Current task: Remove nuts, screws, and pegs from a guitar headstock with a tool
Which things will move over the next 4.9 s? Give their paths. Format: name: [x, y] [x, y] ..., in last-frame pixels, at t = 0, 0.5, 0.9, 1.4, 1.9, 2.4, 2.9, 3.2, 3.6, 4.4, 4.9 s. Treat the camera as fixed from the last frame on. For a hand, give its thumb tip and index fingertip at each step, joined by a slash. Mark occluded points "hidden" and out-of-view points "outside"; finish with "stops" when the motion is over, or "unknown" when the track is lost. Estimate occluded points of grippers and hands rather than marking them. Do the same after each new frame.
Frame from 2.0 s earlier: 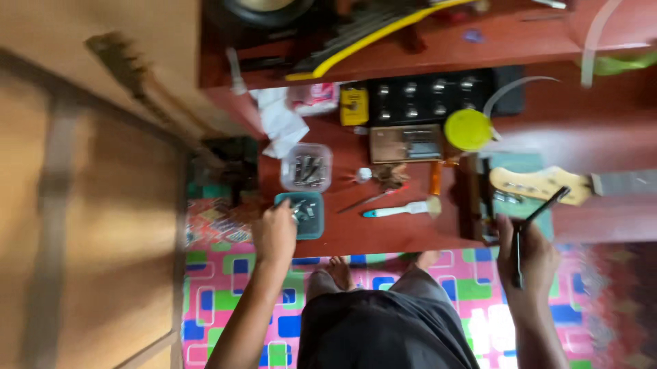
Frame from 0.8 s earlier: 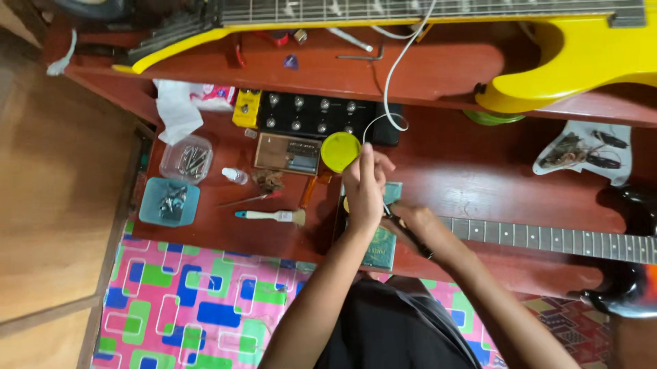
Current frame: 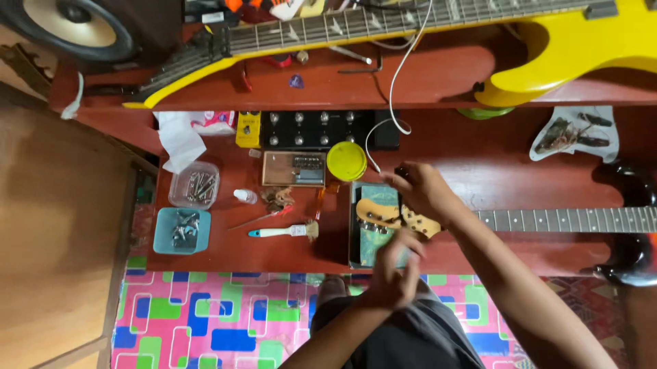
black Y-shaped socket wrench: [400, 208] [401, 184] [393, 212] [408, 210] [390, 204] [404, 220] [354, 214] [309, 213] [307, 231] [312, 214] [312, 215]
left hand: [415, 253]/[421, 258] [413, 205]/[407, 187] [357, 160]/[384, 182] [455, 265]/[449, 262] [423, 223]/[431, 215] [389, 229]/[406, 190] [378, 218]/[388, 203] [314, 216]/[311, 214] [309, 233]/[312, 235] [321, 215]/[309, 215] [393, 231]/[381, 230]
right hand: [386, 172]/[398, 182] [397, 191]/[412, 185] [413, 225]/[413, 241] [386, 179]/[383, 175] [431, 230]/[422, 215] [437, 199]/[433, 205] [364, 215]/[353, 203] [389, 223]/[397, 218] [395, 226]/[388, 219] [390, 224]/[393, 213] [389, 223]/[392, 212]

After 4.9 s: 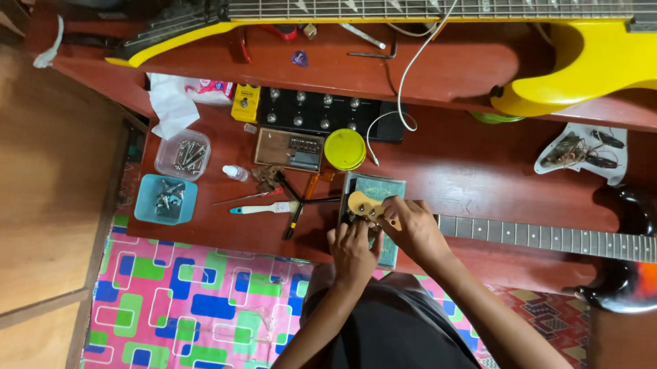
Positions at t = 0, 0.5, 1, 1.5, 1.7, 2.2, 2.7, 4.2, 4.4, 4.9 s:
small metal tuner nut: [380, 215] [379, 216] [382, 216] [379, 216] [382, 216] [380, 215] [381, 218] [400, 232] [401, 234] [306, 247]
left hand: [383, 230]/[371, 227] [380, 227]/[371, 227] [381, 228]/[373, 230] [380, 228]/[372, 229] [377, 231]/[372, 229] [378, 230]/[372, 227] [376, 225]/[368, 220] [396, 235]/[395, 232] [397, 242]/[398, 237] [297, 246]/[300, 240]
right hand: [380, 221]/[384, 211] [382, 221]/[383, 215] [383, 222]/[386, 218] [384, 224]/[383, 221] [381, 228]/[388, 217] [387, 224]/[386, 220] [390, 228]/[384, 219] [399, 242]/[399, 233] [403, 249]/[403, 242] [312, 250]/[321, 249]

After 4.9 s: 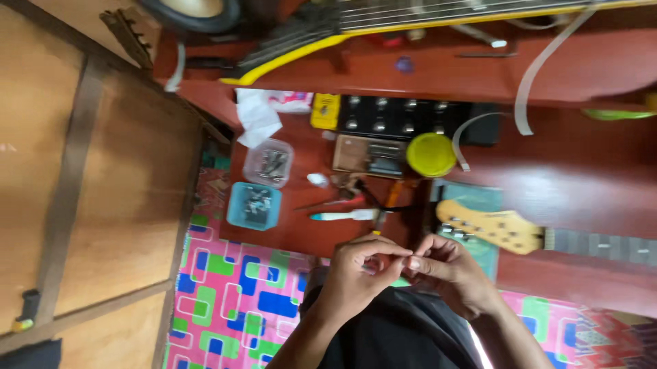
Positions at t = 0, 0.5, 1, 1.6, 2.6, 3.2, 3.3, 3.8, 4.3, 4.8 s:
small metal tuner nut: [410, 259] [238, 243] [245, 216] hidden hidden hidden hidden hidden hidden hidden
chrome tuning peg: [468, 236] [468, 236] [468, 236] [468, 236] [467, 239] [461, 239] [464, 240] [466, 278] [313, 231] [270, 195]
left hand: [406, 259]/[410, 254] [232, 243]/[236, 241] [221, 219]/[225, 215] [224, 236]/[224, 239] [462, 235]/[486, 206] [474, 236]/[485, 215] [479, 236]/[490, 213] [485, 236]/[488, 208] [307, 233]/[313, 230] [261, 204]/[262, 197]
right hand: [411, 262]/[420, 261] [247, 245]/[246, 241] [250, 223]/[247, 217] [298, 222]/[300, 216] [470, 256]/[466, 242] [474, 270]/[469, 258] [472, 265]/[469, 257] [473, 287]/[468, 291] [375, 254]/[375, 254] [379, 209]/[391, 213]

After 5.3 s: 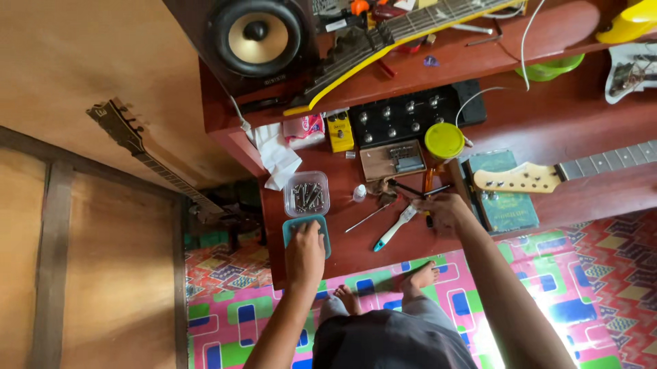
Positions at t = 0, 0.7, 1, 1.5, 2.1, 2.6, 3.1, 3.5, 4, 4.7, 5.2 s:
black Y-shaped socket wrench: [424, 196] [542, 161] [530, 172] [531, 166] [544, 165] [541, 161] [541, 147] [561, 158] [549, 162] [541, 161] [540, 168]
left hand: [320, 236]/[319, 232] [519, 220]/[460, 190] [538, 204]/[467, 182] [515, 207]/[467, 183] [489, 135]/[522, 145] [509, 165]/[535, 180] [575, 163]/[574, 172] [552, 138]/[539, 140] [517, 169]/[542, 180] [534, 138]/[535, 134] [513, 169]/[516, 168]
right hand: [417, 201]/[427, 203] [531, 172]/[522, 172] [513, 181]/[509, 179] [515, 177]/[513, 172] [518, 187]/[512, 170] [541, 127]/[529, 139] [570, 175]/[539, 168] [563, 190]/[540, 179] [542, 133]/[536, 147] [561, 171]/[557, 179] [504, 146]/[513, 151]

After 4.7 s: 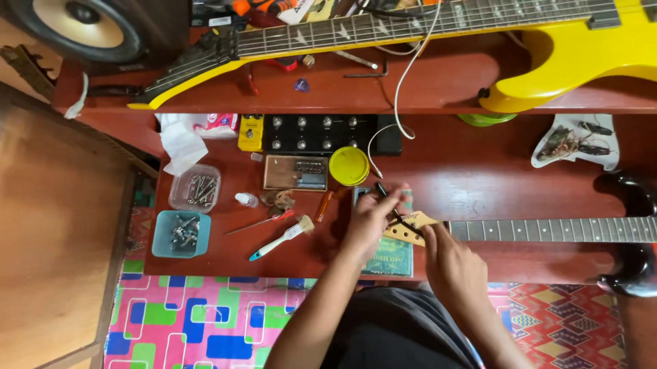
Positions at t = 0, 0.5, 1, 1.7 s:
black Y-shaped socket wrench: [398, 217] [399, 224] [393, 219] [395, 230]
left hand: [399, 191]/[406, 186] [381, 217]/[388, 215] [400, 197]/[409, 198] [400, 218]/[401, 208]
right hand: [422, 231]/[427, 236] [379, 190]/[394, 196] [401, 249]/[399, 224] [384, 211]/[383, 182]

